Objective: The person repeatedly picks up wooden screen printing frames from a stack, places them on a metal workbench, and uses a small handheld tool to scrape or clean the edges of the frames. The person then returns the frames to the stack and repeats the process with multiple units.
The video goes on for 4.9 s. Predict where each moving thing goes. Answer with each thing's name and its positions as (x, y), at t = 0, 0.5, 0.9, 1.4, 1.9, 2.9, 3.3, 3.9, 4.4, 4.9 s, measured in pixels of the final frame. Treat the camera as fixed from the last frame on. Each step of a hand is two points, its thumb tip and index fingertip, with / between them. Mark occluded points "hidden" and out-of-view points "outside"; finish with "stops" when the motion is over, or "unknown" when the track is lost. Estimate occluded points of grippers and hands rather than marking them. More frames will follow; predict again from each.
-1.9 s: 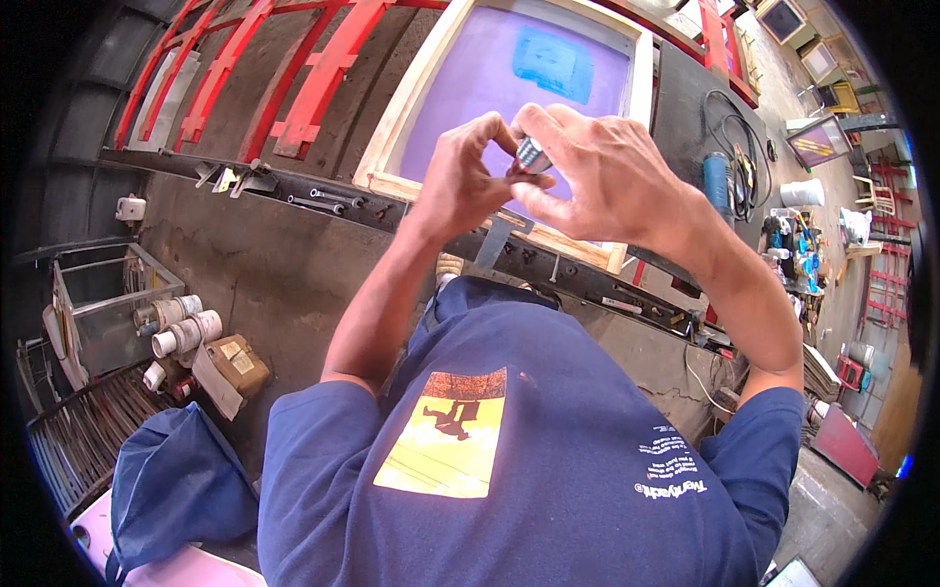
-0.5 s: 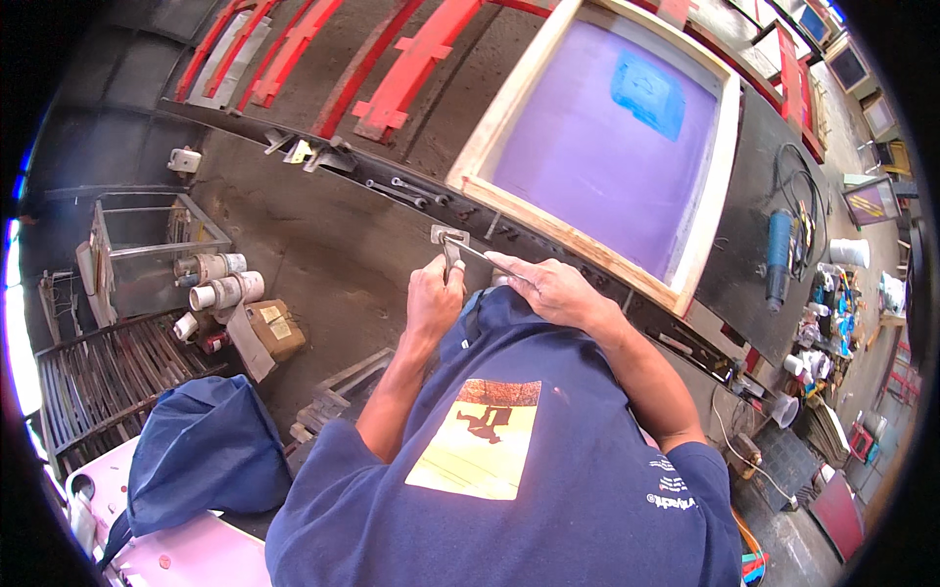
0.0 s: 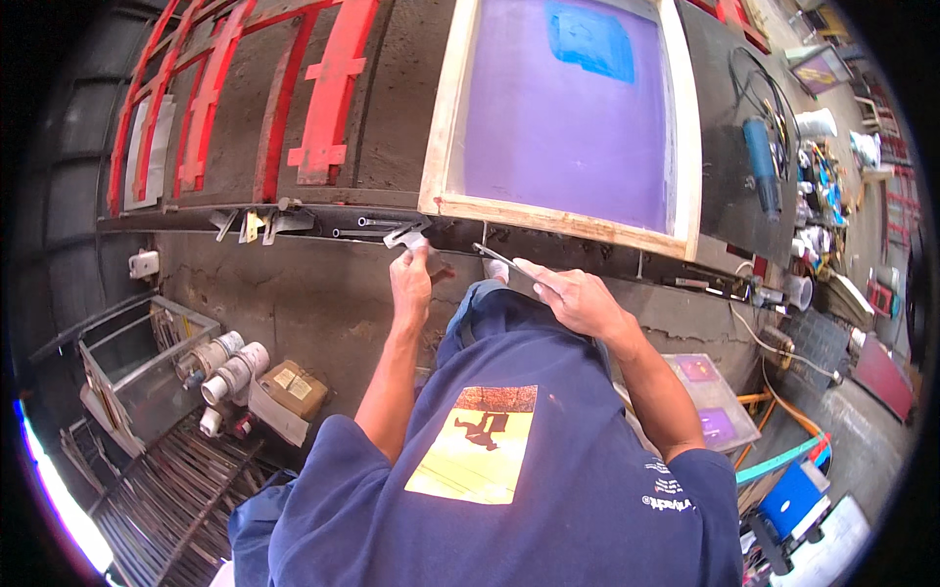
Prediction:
wooden screen frame with blue patch: (566, 114) (566, 114) (566, 114) (566, 114) (566, 114) (566, 114) (566, 114) (566, 114) (566, 114) (606, 105)
screwdriver with stars-and-stripes handle: (517, 269) (513, 268) (545, 281) (515, 258) (485, 249) (577, 489) (535, 501) (600, 407) (719, 259) (669, 217)
T-shaped metal bracket: (410, 238) (420, 232) (391, 229) (359, 219) hidden hidden hidden hidden hidden hidden
left hand: (419, 241)/(436, 249) (422, 231)/(406, 241) (390, 225)/(389, 234) (367, 208)/(356, 200) (448, 227)/(437, 219) (674, 416)/(674, 404) (564, 548)/(567, 542) (536, 488)/(534, 482) (462, 303)/(470, 300) (416, 113)/(415, 117)
right hand: (541, 287)/(522, 260) (533, 288)/(519, 254) (555, 298)/(545, 269) (528, 279)/(518, 253) (492, 275)/(489, 254) (579, 493)/(578, 481) (536, 505)/(546, 497) (597, 417)/(603, 415) (722, 241)/(698, 235) (666, 200)/(654, 201)

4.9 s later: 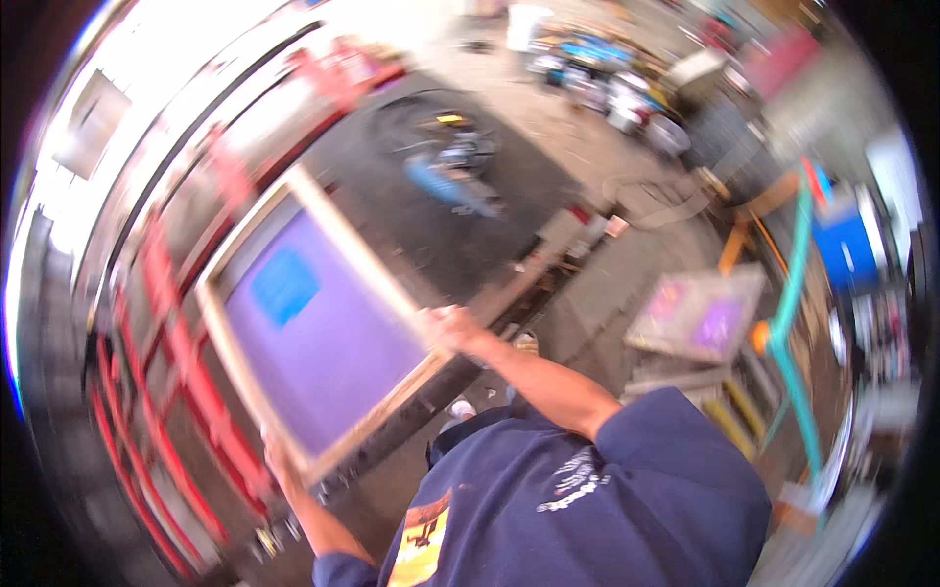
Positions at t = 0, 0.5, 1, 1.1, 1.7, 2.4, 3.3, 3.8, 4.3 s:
wooden screen frame with blue patch: (320, 326) (403, 177) (702, 235) (694, 251) (673, 277) (686, 301) (640, 332) stops
screwdriver with stars-and-stripes handle: (445, 316) (566, 276) (681, 367) (674, 372) (635, 355) (662, 340) (474, 455) (548, 415) (625, 554)
left hand: (269, 432)/(276, 427) (216, 331)/(208, 311) (682, 136)/(674, 124) (691, 163)/(681, 161) (694, 230)/(689, 231) (722, 257)/(713, 255) (644, 522)/(643, 511) outside outside
right hand: (424, 315)/(427, 318) (557, 296)/(550, 273) (689, 344)/(674, 357) (681, 352)/(667, 363) (645, 351)/(638, 345) (685, 356)/(670, 346) (490, 469)/(483, 450) (547, 425)/(560, 408) (624, 557)/(630, 544)

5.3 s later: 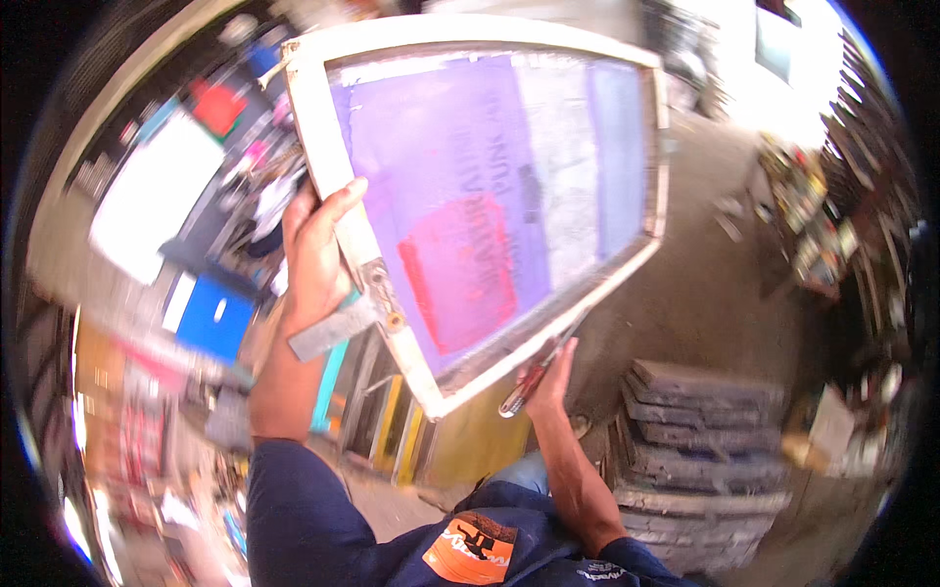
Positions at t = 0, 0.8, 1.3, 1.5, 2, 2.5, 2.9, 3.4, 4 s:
wooden screen frame with red patch: (485, 205) outside hidden hidden outside stops
screwdriver with stars-and-stripes handle: (535, 376) (289, 541) outside outside outside outside outside outside hidden
right hand: (575, 342)/(549, 337) (273, 554)/(262, 529) outside outside outside outside outside unknown

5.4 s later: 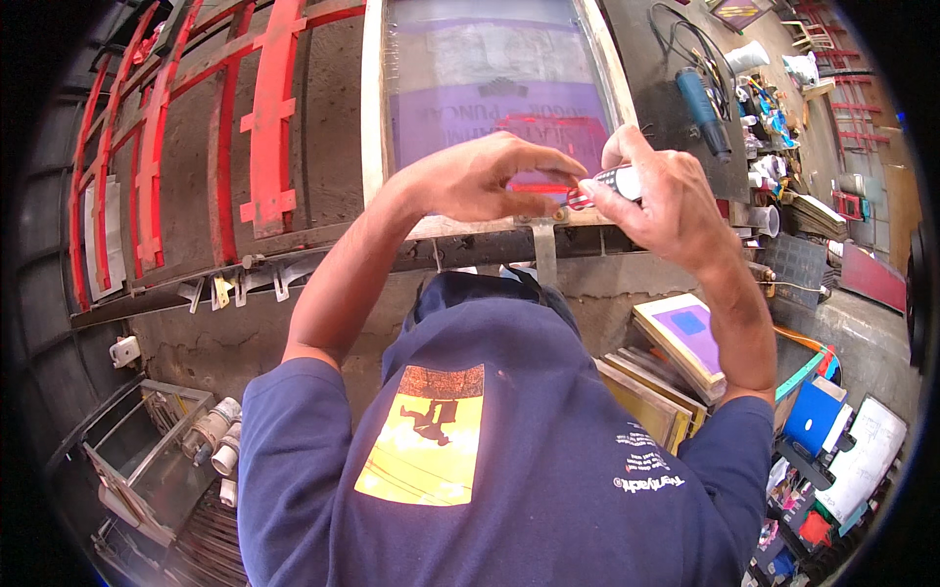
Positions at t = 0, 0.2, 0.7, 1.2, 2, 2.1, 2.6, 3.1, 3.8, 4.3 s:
screwdriver with stars-and-stripes handle: (602, 188) (602, 188) (619, 182) (613, 193) (600, 171) (586, 196) (560, 149) (565, 201) (579, 232) (579, 199)
left hand: (558, 214)/(586, 177) (580, 218)/(592, 187) (588, 212)/(591, 190) (592, 223)/(595, 189) (580, 212)/(583, 183) (568, 218)/(577, 191) (556, 183)/(555, 138) (556, 228)/(571, 187) (567, 223)/(556, 196) (576, 207)/(558, 188)
right hand: (584, 190)/(610, 163) (590, 203)/(609, 167) (589, 181)/(624, 167) (585, 203)/(620, 182) (567, 167)/(598, 162) (569, 204)/(588, 183) (542, 184)/(585, 134) (556, 223)/(557, 183) (578, 252)/(568, 219) (566, 217)/(575, 173)

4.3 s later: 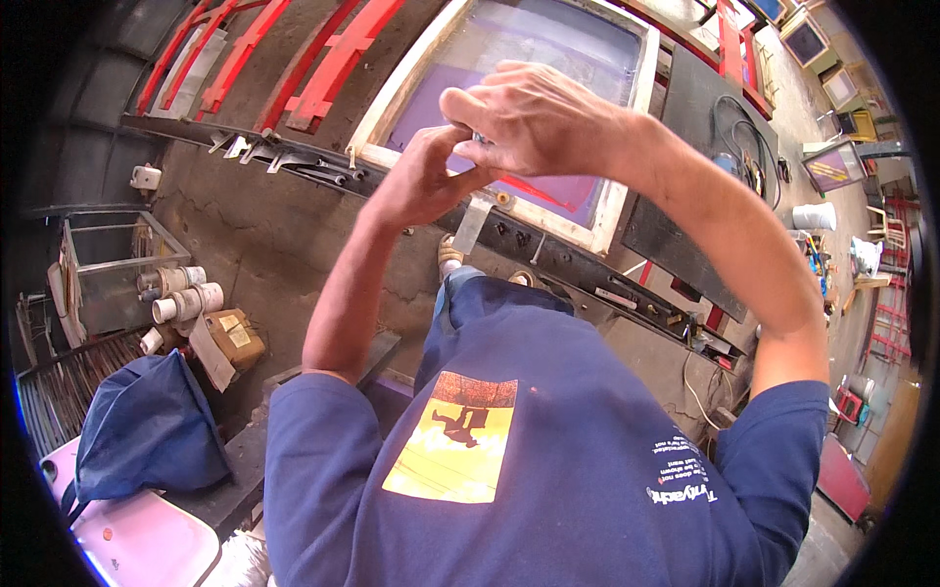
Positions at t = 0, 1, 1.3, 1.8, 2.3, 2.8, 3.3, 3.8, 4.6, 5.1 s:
screwdriver with stars-and-stripes handle: (479, 139) (456, 154) (439, 165) (479, 132) (454, 99) hidden hidden hidden hidden hidden
left hand: (497, 170)/(486, 146) (468, 161)/(461, 143) (467, 173)/(471, 154) (480, 143)/(475, 132) (469, 154)/(462, 141) (479, 163)/(479, 153) (475, 167)/(479, 146) (448, 169)/(452, 154) (457, 150)/(466, 129) (451, 127)/(452, 84)
right hand: (462, 152)/(479, 113) (382, 133)/(416, 138) (376, 125)/(419, 146) (390, 91)/(438, 103) (403, 59)/(431, 86) (420, 81)/(454, 115) (376, 120)/(412, 132) (369, 110)/(398, 116) (398, 83)/(435, 98) (411, 42)/(440, 69)

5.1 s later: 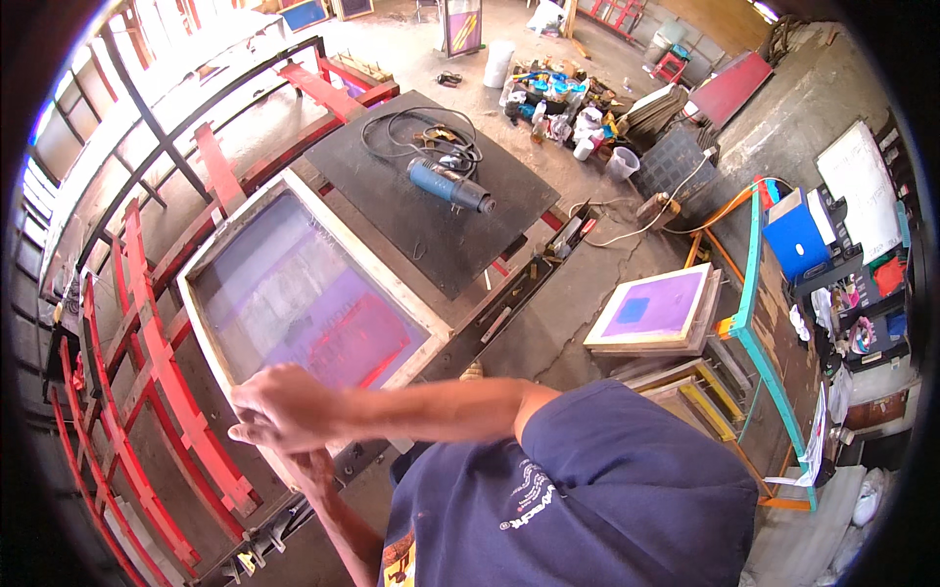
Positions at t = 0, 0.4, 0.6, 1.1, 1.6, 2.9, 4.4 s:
screwdriver with stars-and-stripes handle: hidden (260, 438) (265, 433) (278, 422) (291, 410) (361, 361) (410, 347)
left hand: (306, 421)/(271, 398) (315, 422)/(279, 404) (316, 429)/(283, 413) (314, 428)/(275, 409) (337, 415)/(316, 399) (367, 418)/(355, 405) (391, 383)/(390, 371)
right hand: (236, 434)/(261, 420) (233, 453)/(254, 435) (258, 501)/(269, 475) (251, 474)/(273, 459) (256, 433)/(271, 410) (371, 350)/(352, 333) (415, 336)/(413, 329)

